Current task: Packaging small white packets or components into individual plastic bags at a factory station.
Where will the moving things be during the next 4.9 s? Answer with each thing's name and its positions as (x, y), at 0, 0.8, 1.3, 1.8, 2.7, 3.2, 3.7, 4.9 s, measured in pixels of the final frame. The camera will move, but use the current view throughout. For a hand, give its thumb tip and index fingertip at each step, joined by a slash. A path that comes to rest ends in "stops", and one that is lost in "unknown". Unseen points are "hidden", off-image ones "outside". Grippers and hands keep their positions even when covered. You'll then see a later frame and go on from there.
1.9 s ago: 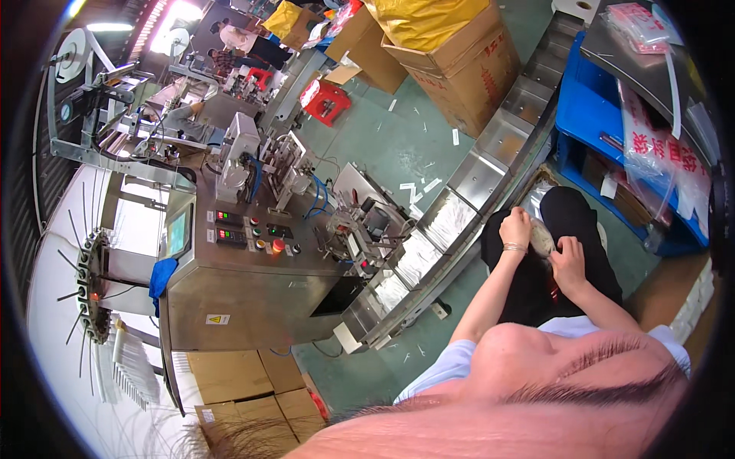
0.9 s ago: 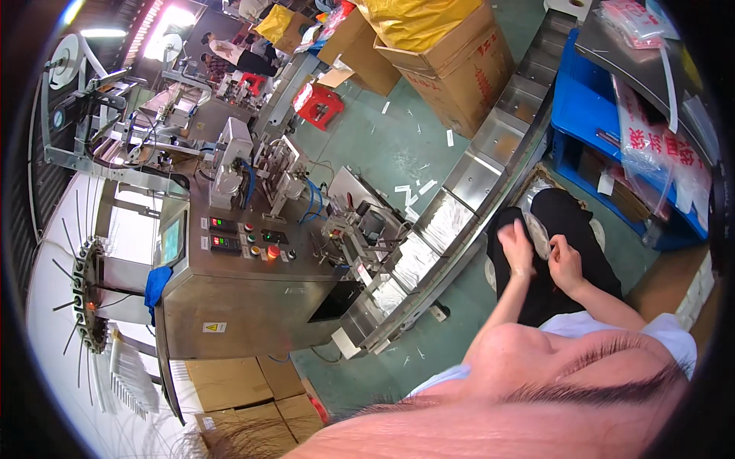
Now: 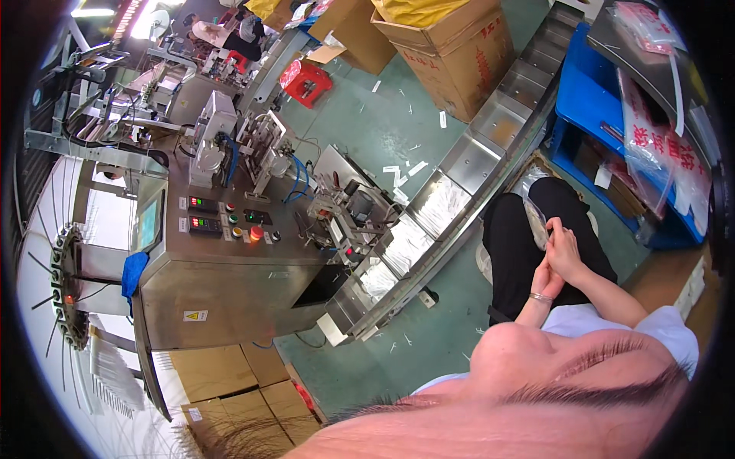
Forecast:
clear zip bag filled with white packets: (536, 225) (539, 225) (540, 223) (571, 225) (613, 215) (653, 232) (679, 310) hidden
left hand: (551, 250)/(560, 239) (556, 248)/(563, 241) (554, 249)/(560, 253) (582, 255)/(583, 262) (604, 229)/(579, 187) (659, 269)/(646, 208) (670, 308)/(673, 274) (527, 256)/(528, 259)
right hand: (553, 242)/(549, 227) (549, 227)/(554, 207) (536, 191)/(538, 170) (597, 190)/(603, 173) (606, 206)/(602, 186) (670, 222)/(656, 199) (679, 330)/(681, 317) (534, 209)/(535, 206)

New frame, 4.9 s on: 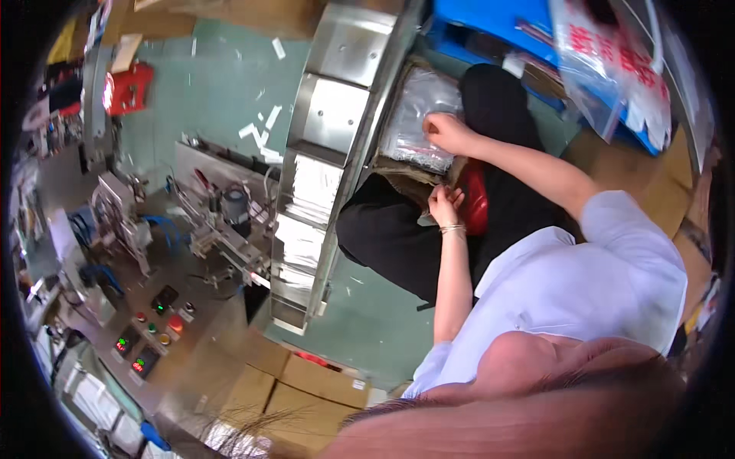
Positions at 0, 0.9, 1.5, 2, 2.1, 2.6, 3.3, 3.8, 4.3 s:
clear plastic zip bag: hidden hidden (414, 141) (455, 192) (454, 194) (433, 171) (420, 190) (406, 193) (392, 172)
left hand: (438, 185)/(440, 184) (440, 188)/(445, 186) (419, 161)/(418, 161) (434, 152)/(437, 158) (442, 155)/(443, 164) (429, 170)/(432, 179) (422, 174)/(421, 186) (417, 182)/(413, 181) (384, 197)/(394, 195)
right hand: (430, 139)/(430, 134) (437, 131)/(438, 121) (431, 146)/(435, 142) (448, 165)/(447, 159) (450, 172)/(450, 168) (455, 148)/(457, 147) (408, 172)/(391, 151) (318, 191)/(316, 142) (318, 188)/(308, 158)

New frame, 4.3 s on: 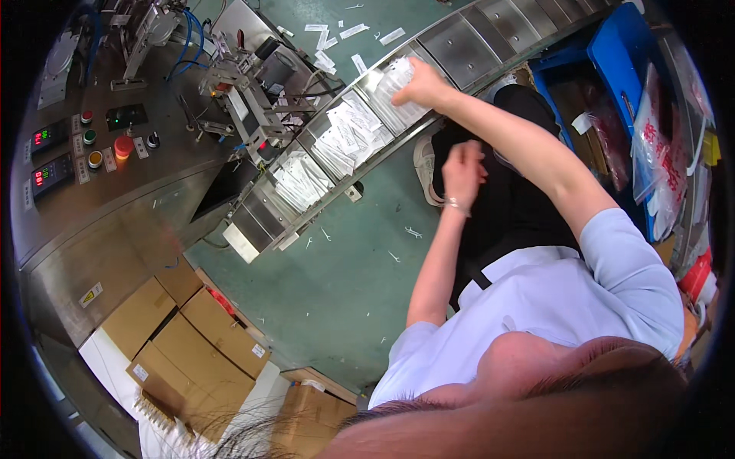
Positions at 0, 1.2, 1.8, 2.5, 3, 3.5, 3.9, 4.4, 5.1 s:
clear plastic zip bag: (503, 156) (503, 156) (503, 156) (503, 156) (503, 156) (504, 144) (513, 136) (519, 136) (526, 146)
bunch of small white packets: (397, 90) (639, 75) (634, 78) (636, 74) (605, 128) (515, 145) (518, 141) (526, 144) (534, 156)
left hand: (469, 143)/(472, 149) (629, 45)/(627, 46) (632, 54)/(629, 60) (630, 41)/(632, 58) (585, 94)/(598, 104) (501, 151)/(500, 159) (521, 154)/(516, 156) (525, 150)/(521, 143) (526, 163)/(529, 131)
right hand: (398, 99)/(404, 69) (620, 86)/(642, 65) (613, 84)/(638, 65) (618, 78)/(631, 62) (593, 150)/(593, 108) (523, 164)/(519, 139) (526, 153)/(523, 136) (533, 160)/(529, 138) (537, 165)/(533, 154)

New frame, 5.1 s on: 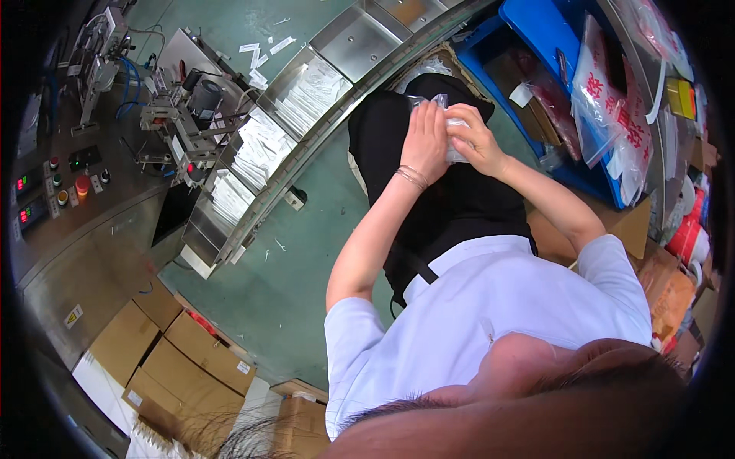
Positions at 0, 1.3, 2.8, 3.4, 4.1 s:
clear plastic zip bag: (442, 126) (445, 167) stops
bunch of small white packets: (452, 135) (446, 170) stops
bunch of small white packets: (309, 94) (309, 103) (551, 15) (555, 19) (539, 42)
left hand: (448, 145)/(443, 110) (308, 139)/(291, 138) (543, 41)/(547, 34) outside (510, 11)/(528, 23)
right hand: (456, 144)/(449, 133) (293, 116)/(324, 91) (537, 20)/(536, 9) (537, 33)/(568, 8) (525, 60)/(532, 31)

